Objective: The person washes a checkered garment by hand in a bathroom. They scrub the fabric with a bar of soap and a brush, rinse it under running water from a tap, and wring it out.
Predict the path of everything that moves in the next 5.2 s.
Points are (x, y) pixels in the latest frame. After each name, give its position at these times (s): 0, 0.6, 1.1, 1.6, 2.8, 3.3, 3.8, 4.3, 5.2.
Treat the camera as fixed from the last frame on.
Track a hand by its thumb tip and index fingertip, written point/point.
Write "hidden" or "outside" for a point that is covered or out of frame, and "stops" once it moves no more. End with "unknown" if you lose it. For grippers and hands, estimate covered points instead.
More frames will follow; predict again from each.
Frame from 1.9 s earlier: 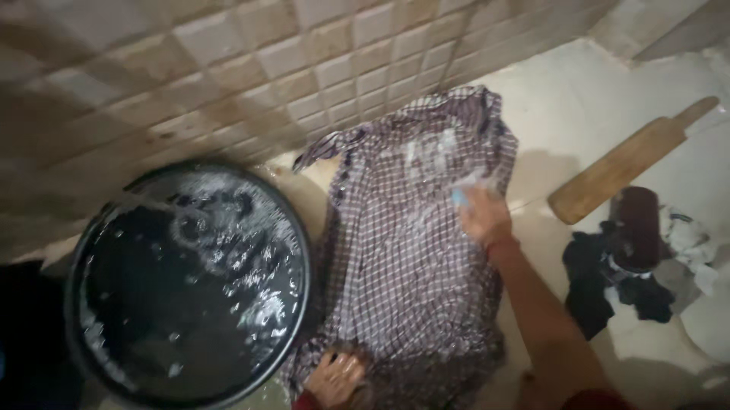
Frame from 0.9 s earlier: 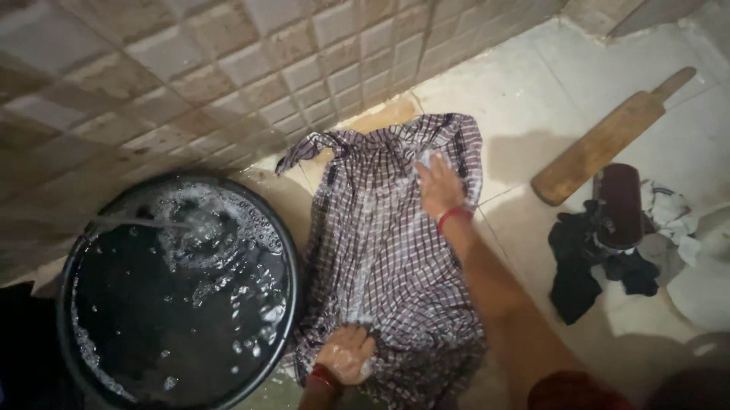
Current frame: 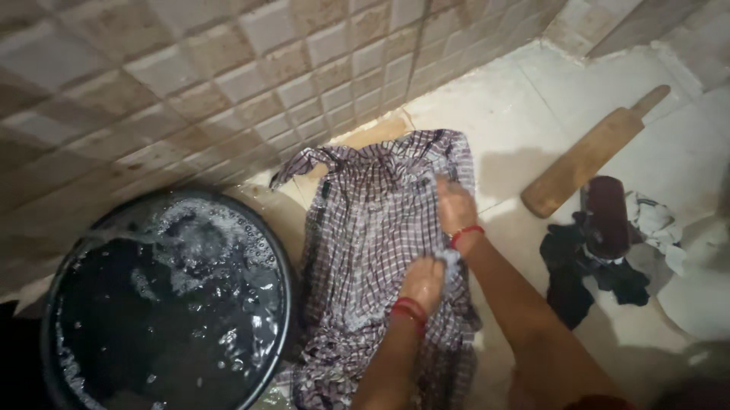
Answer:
purple and white checkered garment: (382, 260) (372, 270) (380, 265) (374, 271) (395, 289) (393, 303) (407, 289) (406, 294) (386, 302)
blue scrubbing brush: (447, 188) (426, 185) (406, 177) (425, 190) (389, 205) (377, 225) (308, 346) (330, 272) (382, 203)
left hand: (436, 279)/(438, 271) (419, 371)/(418, 360) (422, 372)/(421, 355) (433, 368)/(432, 356) (338, 377)/(334, 373) (333, 373)/(326, 359) (343, 369)/(339, 358) (344, 387)/(338, 381) (339, 354)/(338, 325)
right hand: (443, 197)/(434, 176) (410, 200)/(412, 184) (388, 189)/(391, 184) (418, 216)/(411, 198) (379, 225)/(373, 216) (376, 239)/(373, 231) (319, 337)/(308, 327) (341, 282)/(343, 279) (386, 214)/(379, 198)

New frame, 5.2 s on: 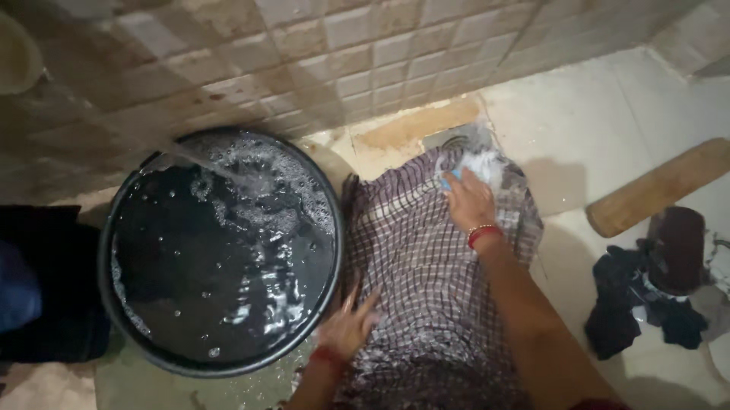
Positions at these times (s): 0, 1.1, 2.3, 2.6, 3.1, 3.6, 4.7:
purple and white checkered garment: (428, 279) (444, 292) (435, 289) (447, 280) (439, 311) (444, 336) (419, 315)
blue scrubbing brush: (455, 181) (377, 278) (503, 214) (582, 271) stops
left hand: (372, 316)/(376, 289) (377, 351)/(374, 343) (377, 344)/(373, 335) (419, 305)/(413, 266) (422, 317)/(427, 281) (416, 353)/(424, 319) (395, 335)/(394, 296)
right hand: (448, 196)/(444, 179) (384, 276)/(380, 268) (494, 237)/(491, 227) (491, 295)/(482, 263) (456, 328)/(438, 304) (450, 342)/(435, 316) (434, 309)/(426, 282)

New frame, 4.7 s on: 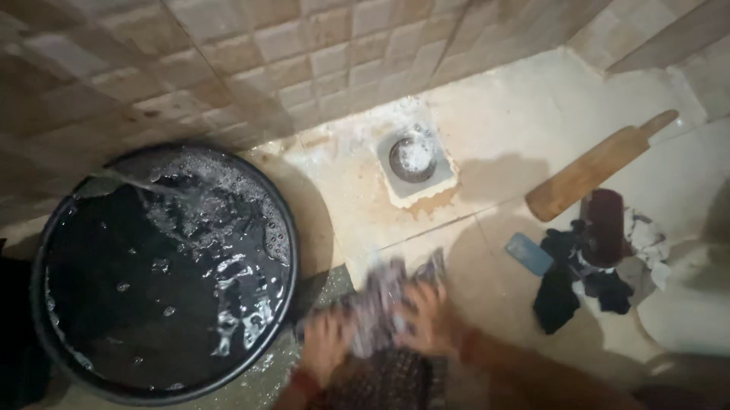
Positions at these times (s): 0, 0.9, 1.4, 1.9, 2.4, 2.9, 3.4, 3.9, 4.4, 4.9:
purple and white checkered garment: (382, 325) (391, 355) (379, 331) (380, 376) (421, 190) (409, 222) (408, 256) (391, 214) stops
left hand: (360, 348)/(356, 308) (396, 392)/(375, 364) (364, 343)/(363, 327) (372, 392)/(353, 351) (341, 281)/(353, 270) (253, 283)/(253, 280) (389, 329)/(388, 299) (348, 218)/(346, 200) (359, 291)/(358, 278) (392, 321)/(396, 316)
right hand: (397, 317)/(388, 290) (391, 368)/(381, 343) (384, 336)/(379, 320) (397, 374)/(383, 338) (467, 238)/(468, 218) (394, 306)/(394, 274) (398, 386)/(392, 378) (410, 236)/(421, 218) (432, 280)/(437, 265) (513, 261)/(522, 243)

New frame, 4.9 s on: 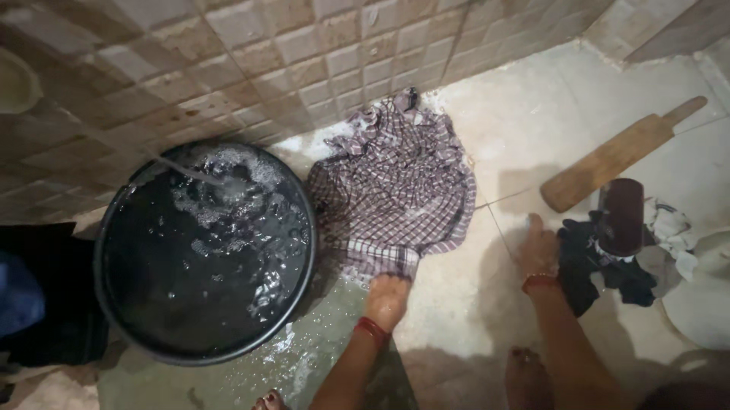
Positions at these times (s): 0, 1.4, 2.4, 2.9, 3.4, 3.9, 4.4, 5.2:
purple and white checkered garment: (394, 194) (391, 184) (406, 224) (407, 223) (407, 224) (406, 223) (404, 211) (415, 222)
blue scrubbing brush: hidden (365, 199) (346, 265) (327, 264) (338, 296) (324, 297) (444, 184) (359, 275)
left hand: (401, 293)/(405, 289) (370, 278)/(369, 270) (344, 355)/(342, 355) (346, 354)/(341, 346) (348, 354)/(343, 347) (346, 353)/(342, 343) (376, 257)/(378, 239) (366, 332)/(364, 316)
right hand: (517, 235)/(526, 219) (366, 219)/(354, 206) (346, 272)/(337, 266) (329, 272)/(325, 273) (351, 293)/(340, 287) (340, 289)/(334, 285) (430, 203)/(431, 183) (361, 285)/(354, 275)

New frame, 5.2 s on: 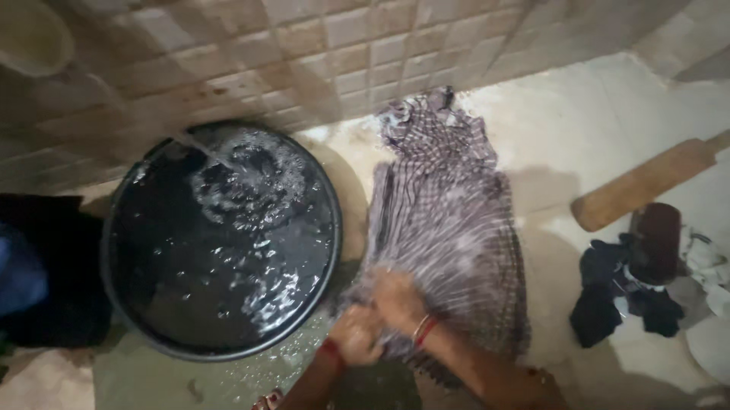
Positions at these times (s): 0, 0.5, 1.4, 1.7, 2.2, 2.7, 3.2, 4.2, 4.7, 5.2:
purple and white checkered garment: (445, 233) (444, 244) (459, 240) (453, 240) (453, 243) (453, 245) (439, 241) (454, 261) stops
blue scrubbing brush: (382, 282) (396, 243) (510, 239) (376, 298) (374, 287) (381, 255) (506, 193) (379, 307) (371, 310) (412, 249)
left hand: (383, 341)/(383, 324) (371, 360)/(366, 349) (401, 290)/(401, 269) (372, 355)/(373, 340) (369, 363)/(369, 341) (370, 362)/(370, 340) (374, 319)/(384, 279) (359, 360)/(368, 339) (359, 367)/(362, 350) (360, 364)/(365, 341)
right hand: (384, 293)/(377, 281) (402, 243)/(404, 232) (493, 242)/(500, 232) (381, 303)/(377, 296) (387, 276)/(378, 268) (382, 256)/(378, 246) (485, 206)/(492, 189) (384, 323)/(370, 307) (377, 301)/(371, 282) (412, 250)/(413, 250)

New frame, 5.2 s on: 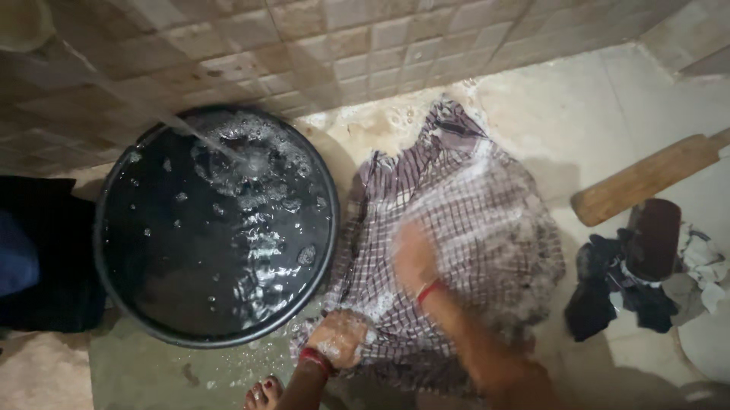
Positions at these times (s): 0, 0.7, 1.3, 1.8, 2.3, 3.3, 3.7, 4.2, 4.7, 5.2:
purple and white checkered garment: (447, 251) (457, 243) (427, 264) (426, 262) (431, 261) (432, 274) (412, 326) (411, 341) (403, 203) (401, 175)
blue scrubbing brush: (407, 237) (434, 194) (407, 190) (518, 188) (619, 255) stops
left hand: (356, 352)/(360, 329) (395, 282)/(393, 260) (355, 361)/(354, 329) (354, 356)/(354, 331) (423, 230)/(416, 200) (413, 216)/(407, 187) (407, 370)/(410, 321) (394, 345)/(402, 324) (432, 319)/(426, 284) (430, 251)/(414, 216)
right hand: (407, 238)/(407, 238) (431, 205)/(428, 198) (399, 211)/(398, 197) (502, 193)/(505, 186) (428, 212)/(425, 188) (426, 219)/(419, 188) (446, 344)/(431, 309) (423, 320)/(421, 316) (428, 294)/(424, 260) (443, 204)/(453, 183)

